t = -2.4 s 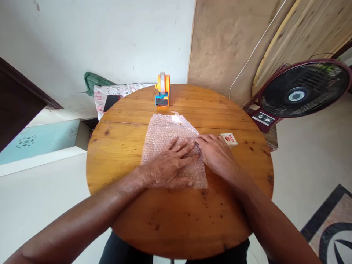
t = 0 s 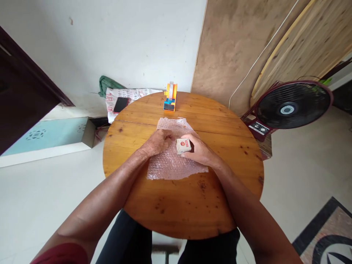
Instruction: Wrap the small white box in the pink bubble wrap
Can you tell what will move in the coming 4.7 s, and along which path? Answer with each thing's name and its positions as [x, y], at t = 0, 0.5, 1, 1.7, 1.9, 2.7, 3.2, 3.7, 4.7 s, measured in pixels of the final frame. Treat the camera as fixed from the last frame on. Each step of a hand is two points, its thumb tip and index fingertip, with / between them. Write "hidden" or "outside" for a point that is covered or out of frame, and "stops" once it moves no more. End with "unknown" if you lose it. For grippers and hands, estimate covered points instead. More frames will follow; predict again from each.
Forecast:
left hand: [169, 141]/[174, 144] [169, 139]/[174, 142] [169, 138]/[174, 141] [168, 139]/[174, 142] [169, 138]/[174, 140] [178, 144]/[182, 141] [181, 152]/[185, 146] [182, 152]/[185, 146] [183, 155]/[190, 150]
right hand: [184, 154]/[181, 138] [187, 152]/[182, 141] [186, 155]/[181, 144] [186, 154]/[181, 144] [186, 154]/[181, 143] [193, 142]/[190, 130] [194, 144]/[189, 132] [197, 140]/[196, 135] [204, 142]/[203, 142]

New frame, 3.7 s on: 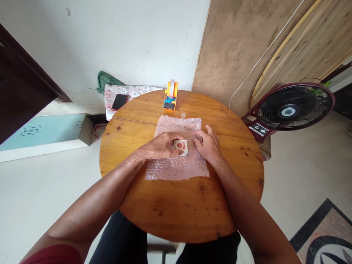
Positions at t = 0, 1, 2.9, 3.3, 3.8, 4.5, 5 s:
pink bubble wrap sheet: [178, 150] [179, 149] [178, 145] [183, 142] stops
left hand: [182, 153]/[185, 147] [183, 155]/[190, 151] [187, 158]/[188, 152] [187, 141]/[190, 143] [182, 153]/[183, 151] [185, 149]/[178, 149] [185, 149]/[177, 149]
right hand: [197, 140]/[196, 135] [205, 143]/[203, 143] [197, 165]/[194, 169] [198, 154]/[195, 157] [195, 149]/[190, 151] [193, 146]/[191, 149] [192, 145]/[191, 149]

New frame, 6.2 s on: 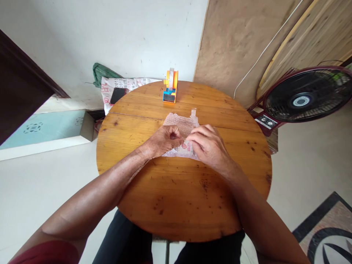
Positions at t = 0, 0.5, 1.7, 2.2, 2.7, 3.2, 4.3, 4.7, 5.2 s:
pink bubble wrap sheet: [183, 136] [182, 137] [178, 137] [180, 138] [181, 139] [183, 139] [190, 141] stops
left hand: [185, 142]/[178, 142] [187, 141]/[179, 142] [168, 145]/[159, 137] [173, 148]/[163, 147] [179, 142]/[171, 140] [182, 140]/[176, 140] [185, 147]/[190, 146] [185, 150]/[194, 145] [186, 151]/[191, 148]
right hand: [192, 140]/[187, 144] [185, 148]/[184, 149] [185, 149]/[187, 152] [184, 150]/[187, 151] [185, 151]/[182, 147] [190, 149]/[182, 151] [197, 150]/[188, 143] [200, 139]/[189, 138] [183, 123]/[189, 130]

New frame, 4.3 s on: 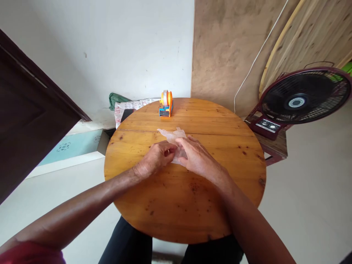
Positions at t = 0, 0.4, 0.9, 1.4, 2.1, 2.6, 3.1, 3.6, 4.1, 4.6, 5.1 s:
pink bubble wrap sheet: [177, 147] [179, 146] [178, 147] [184, 148] [184, 146] [185, 147] [184, 151] [185, 148] [185, 150] [181, 152] [183, 150]
left hand: [174, 153]/[179, 152] [174, 156]/[181, 151] [175, 157]/[180, 154] [176, 156]/[180, 156] [174, 157]/[180, 156] [174, 158]/[180, 156] [175, 163]/[181, 161] [176, 163]/[181, 160] [177, 166]/[186, 158] stops
right hand: [183, 155]/[174, 149] [185, 145]/[177, 145] [171, 133]/[178, 139] [178, 125]/[181, 129] [195, 130]/[195, 130] [195, 138]/[197, 132] [186, 143]/[190, 141] [198, 149]/[199, 151] [200, 158]/[198, 157] [188, 165]/[189, 150] [191, 163]/[191, 164]

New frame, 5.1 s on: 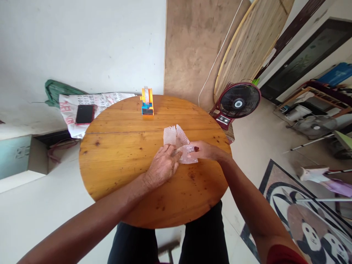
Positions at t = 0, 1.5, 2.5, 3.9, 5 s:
left hand: [176, 160]/[182, 153] [173, 158]/[181, 144] [179, 156]/[175, 147] [175, 154]/[175, 152] [176, 153]/[179, 148]
right hand: [189, 155]/[188, 156] [180, 152]/[175, 144] [184, 162]/[176, 141] [183, 142]/[181, 143] [175, 132]/[177, 132]

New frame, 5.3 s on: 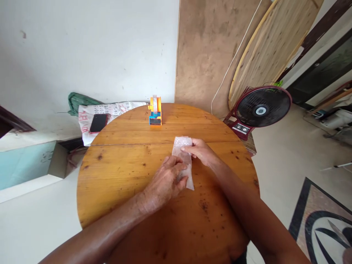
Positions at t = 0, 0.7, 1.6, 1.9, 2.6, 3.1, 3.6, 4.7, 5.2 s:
left hand: [185, 176]/[189, 169] [184, 176]/[188, 168] [184, 176]/[187, 170] [184, 176]/[187, 171] [184, 175]/[188, 172] [184, 175]/[188, 172] [185, 175]/[188, 170] [184, 176]/[185, 170] [184, 177]/[185, 161]
right hand: [181, 148]/[183, 148] [188, 148]/[185, 137] [194, 147]/[188, 143] [194, 146]/[187, 145] [193, 138]/[192, 141] [188, 142]/[188, 144] [185, 144]/[187, 146] stops

